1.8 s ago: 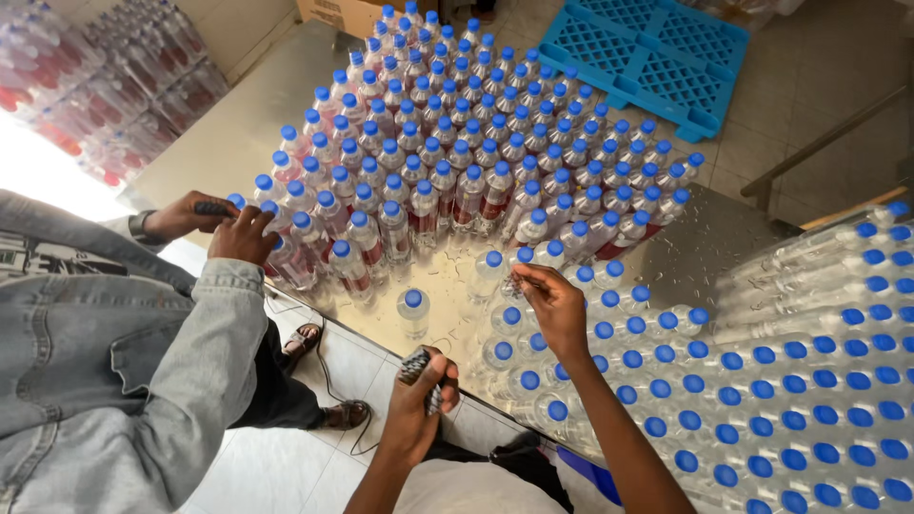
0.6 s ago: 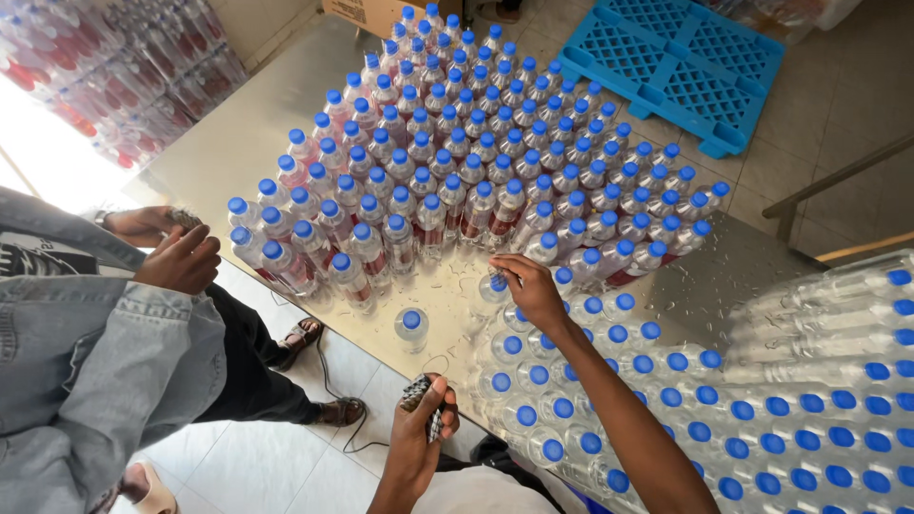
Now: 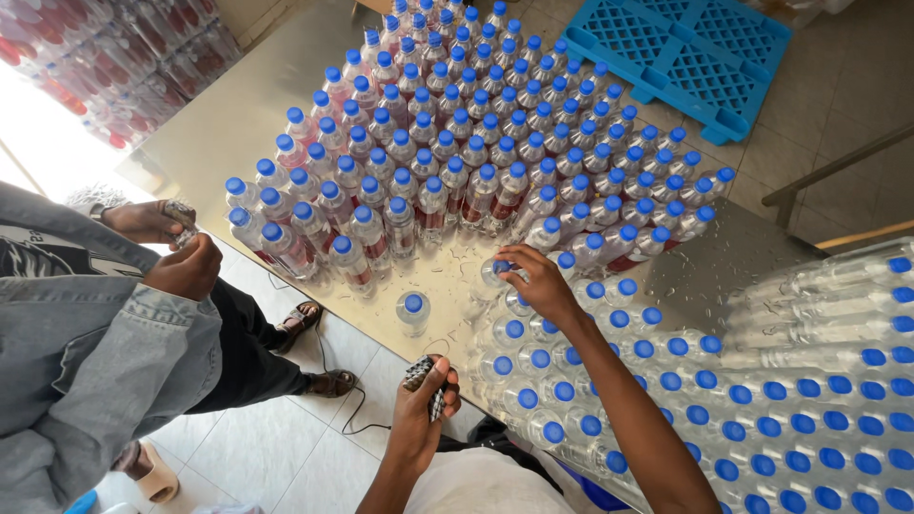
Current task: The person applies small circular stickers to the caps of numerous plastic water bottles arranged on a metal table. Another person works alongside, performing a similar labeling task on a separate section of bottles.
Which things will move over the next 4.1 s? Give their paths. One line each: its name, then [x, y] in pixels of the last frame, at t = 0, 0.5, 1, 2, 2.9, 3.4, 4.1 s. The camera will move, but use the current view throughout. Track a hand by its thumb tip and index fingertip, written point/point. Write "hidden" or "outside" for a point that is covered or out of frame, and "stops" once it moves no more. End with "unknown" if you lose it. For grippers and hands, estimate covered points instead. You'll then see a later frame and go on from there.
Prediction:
bundle of black-and-white patterned cap seals: [424, 383] [435, 338] [403, 345] [380, 358] [365, 383] [369, 379] [384, 377]
clear cap seal: hidden [473, 302] [438, 326] [421, 338] [498, 253] [498, 265] [501, 268]
left hand: [446, 363]/[443, 370] [465, 327]/[459, 311] [436, 333]/[430, 320] [414, 347]/[405, 342] [396, 370]/[390, 367] [400, 368]/[394, 365] [412, 368]/[408, 365]
right hand: [501, 275]/[495, 258] [486, 296]/[484, 287] [457, 324]/[451, 321] [424, 347]/[437, 316] [502, 252]/[496, 234] [510, 283]/[499, 264] [500, 282]/[489, 259]

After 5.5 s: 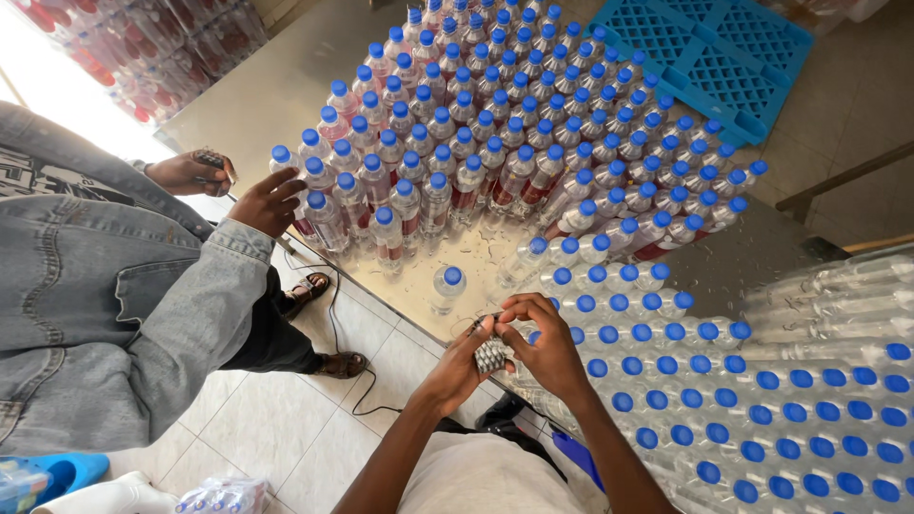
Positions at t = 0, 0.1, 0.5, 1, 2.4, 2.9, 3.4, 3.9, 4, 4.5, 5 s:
bundle of black-and-white patterned cap seals: [490, 353] [493, 352] [491, 345] [487, 345] [504, 352] [510, 342] [511, 331] [477, 344] [475, 344] [488, 336] [486, 342]
clear cap seal: hidden hidden hidden [525, 317] hidden hidden [554, 293] [571, 232] [570, 235] [574, 241] [573, 242]
left hand: [490, 323]/[510, 321] [494, 315]/[516, 312] [492, 307]/[512, 312] [489, 310]/[504, 318] [536, 378]/[539, 334] [537, 349]/[535, 339] [538, 339]/[533, 316] [501, 344]/[498, 327] [498, 343]/[496, 327] [516, 336]/[511, 322] [507, 332]/[504, 319]
right hand: [499, 326]/[504, 320] [506, 320]/[508, 316] [505, 333]/[501, 318] [541, 320]/[536, 313] [510, 363]/[511, 347] [527, 342]/[523, 337] [559, 298]/[555, 283] [577, 233]/[571, 216] [581, 239]/[570, 224] [571, 245]/[580, 244] [570, 257]/[564, 236]

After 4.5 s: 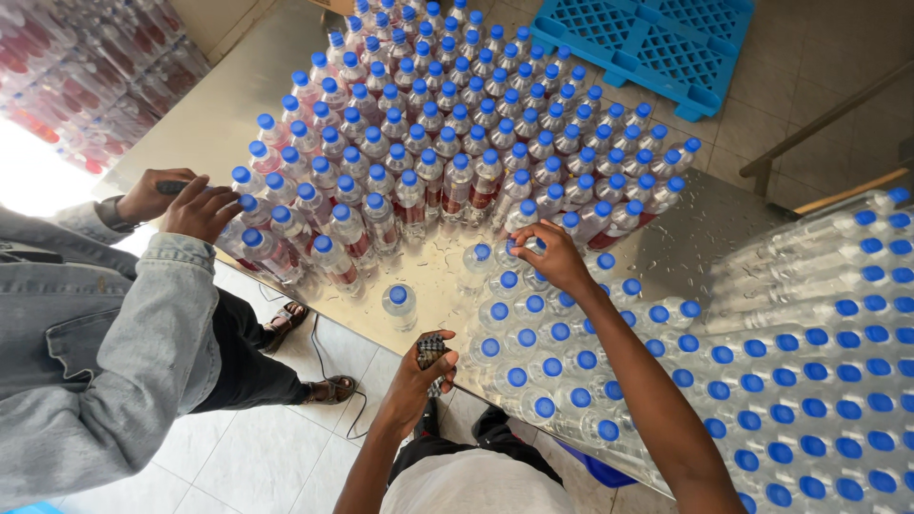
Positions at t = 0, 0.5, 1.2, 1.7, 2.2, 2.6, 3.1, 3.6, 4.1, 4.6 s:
bundle of black-and-white patterned cap seals: [431, 356] [431, 361] [437, 352] [441, 364] [445, 361] [431, 369] [433, 371] [438, 371] [440, 374] [447, 363]
clear cap seal: hidden hidden hidden hidden [488, 299] [549, 230] [545, 233] [546, 238] stops
left hand: [456, 352]/[455, 337] [448, 349]/[449, 335] [438, 341]/[449, 316] [444, 347]/[459, 340] [447, 343]/[465, 326] [428, 352]/[445, 333] [433, 353]/[447, 334] [436, 352]/[453, 335] [441, 355]/[459, 339] [439, 348]/[461, 332]
right hand: [511, 250]/[519, 247] [513, 262]/[505, 241] [479, 295]/[476, 278] [449, 364]/[437, 330] [489, 303]/[481, 285] [556, 236]/[549, 216] [550, 231]/[544, 216] [544, 249]/[544, 230] stops

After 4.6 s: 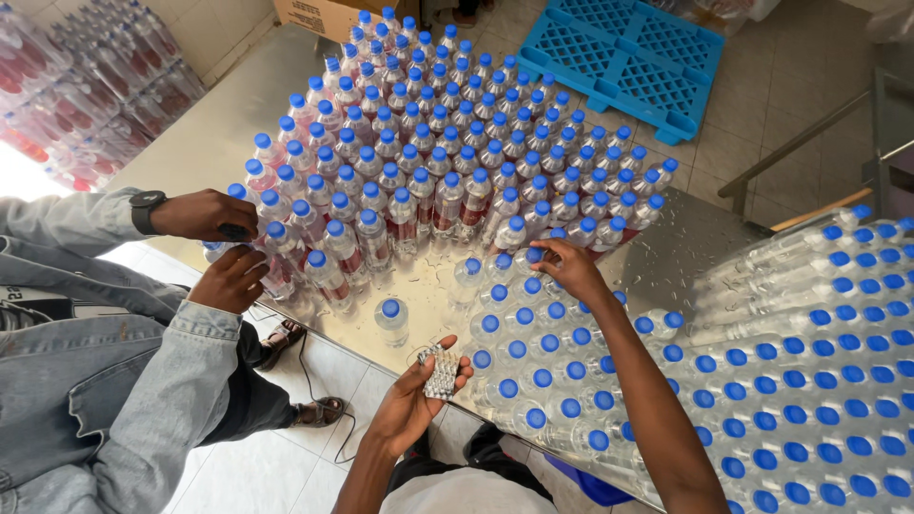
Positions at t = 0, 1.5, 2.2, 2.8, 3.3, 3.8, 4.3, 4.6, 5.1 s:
bundle of black-and-white patterned cap seals: [440, 373] [439, 385] [397, 404] [403, 409] [415, 390] [424, 392] [433, 402] [442, 396] [455, 396]
clear cap seal: hidden [479, 327] [495, 289] [499, 292] [499, 292] hidden hidden hidden hidden
clear cap seal: hidden hidden hidden hidden hidden hidden hidden [475, 367] [533, 280]
left hand: [432, 358]/[454, 343] [439, 372]/[457, 356] [396, 392]/[414, 373] [403, 398]/[421, 378] [409, 378]/[431, 358] [420, 376]/[446, 367] [432, 392]/[456, 385] [440, 387]/[464, 371] [451, 386]/[469, 367]
right hand: [531, 266]/[529, 245] [484, 335]/[483, 322] [504, 296]/[493, 277] [498, 306]/[499, 268] [498, 306]/[497, 277] [425, 395]/[425, 364] [444, 398]/[443, 375] [473, 361]/[473, 348] [537, 278]/[529, 264]

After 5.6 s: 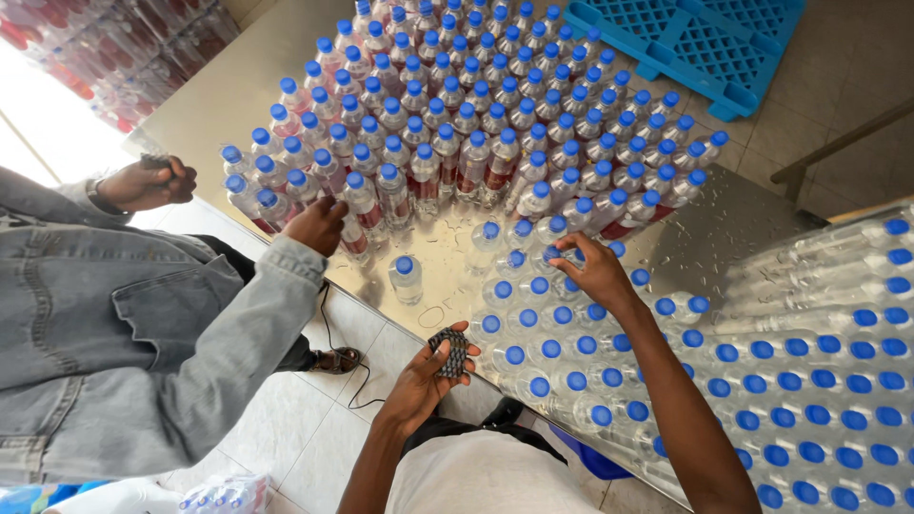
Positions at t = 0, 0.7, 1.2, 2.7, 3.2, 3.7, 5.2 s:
bundle of black-and-white patterned cap seals: [450, 353] [439, 342] [461, 362] [450, 368] [441, 365] [418, 354] [494, 400]
left hand: [447, 342]/[467, 326] [433, 328]/[461, 313] [466, 355]/[482, 347] [450, 358]/[470, 341] [435, 353]/[460, 336] [408, 341]/[437, 325] [492, 387]/[512, 369]
right hand: [551, 262]/[556, 247] [527, 289]/[529, 266] [469, 364]/[464, 340] [594, 244]/[587, 234] [578, 262]/[593, 217] [577, 268]/[581, 224] [627, 237]/[626, 227]

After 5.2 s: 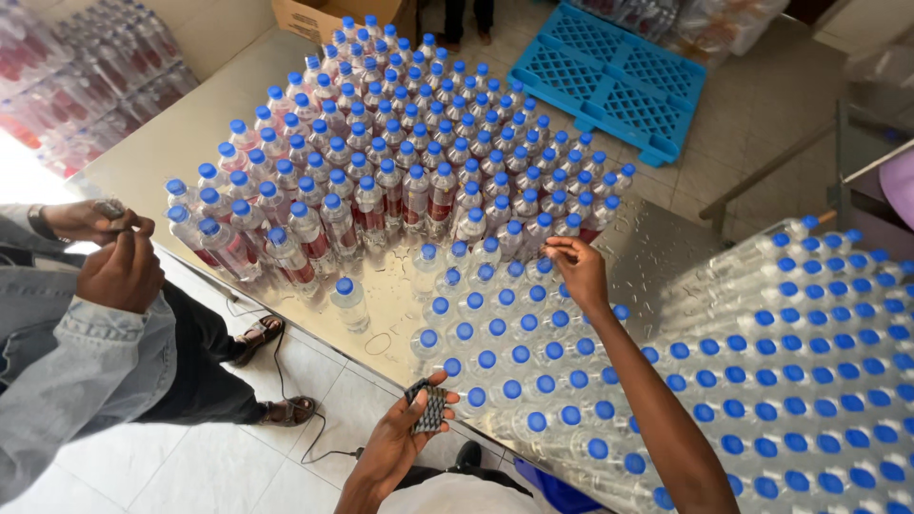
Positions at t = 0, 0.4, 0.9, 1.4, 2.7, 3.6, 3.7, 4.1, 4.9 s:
bundle of black-and-white patterned cap seals: [427, 405] [440, 442] [446, 444] [444, 444] [398, 434] [338, 421] [339, 419] [340, 412] [329, 417]
left hand: [424, 391]/[446, 376] [432, 426]/[446, 407] [438, 431]/[452, 408] [437, 428]/[452, 406] [400, 422]/[424, 422] [330, 408]/[356, 388] [331, 405]/[357, 386] [334, 399]/[359, 380] [322, 404]/[349, 385]
right hand: [547, 249]/[547, 242] [551, 256]/[547, 253] [554, 256]/[547, 250] [543, 273]/[550, 241] [407, 421]/[408, 408] [436, 289]/[439, 277] [436, 289]/[438, 278] [435, 292]/[430, 276] [435, 317]/[439, 297]

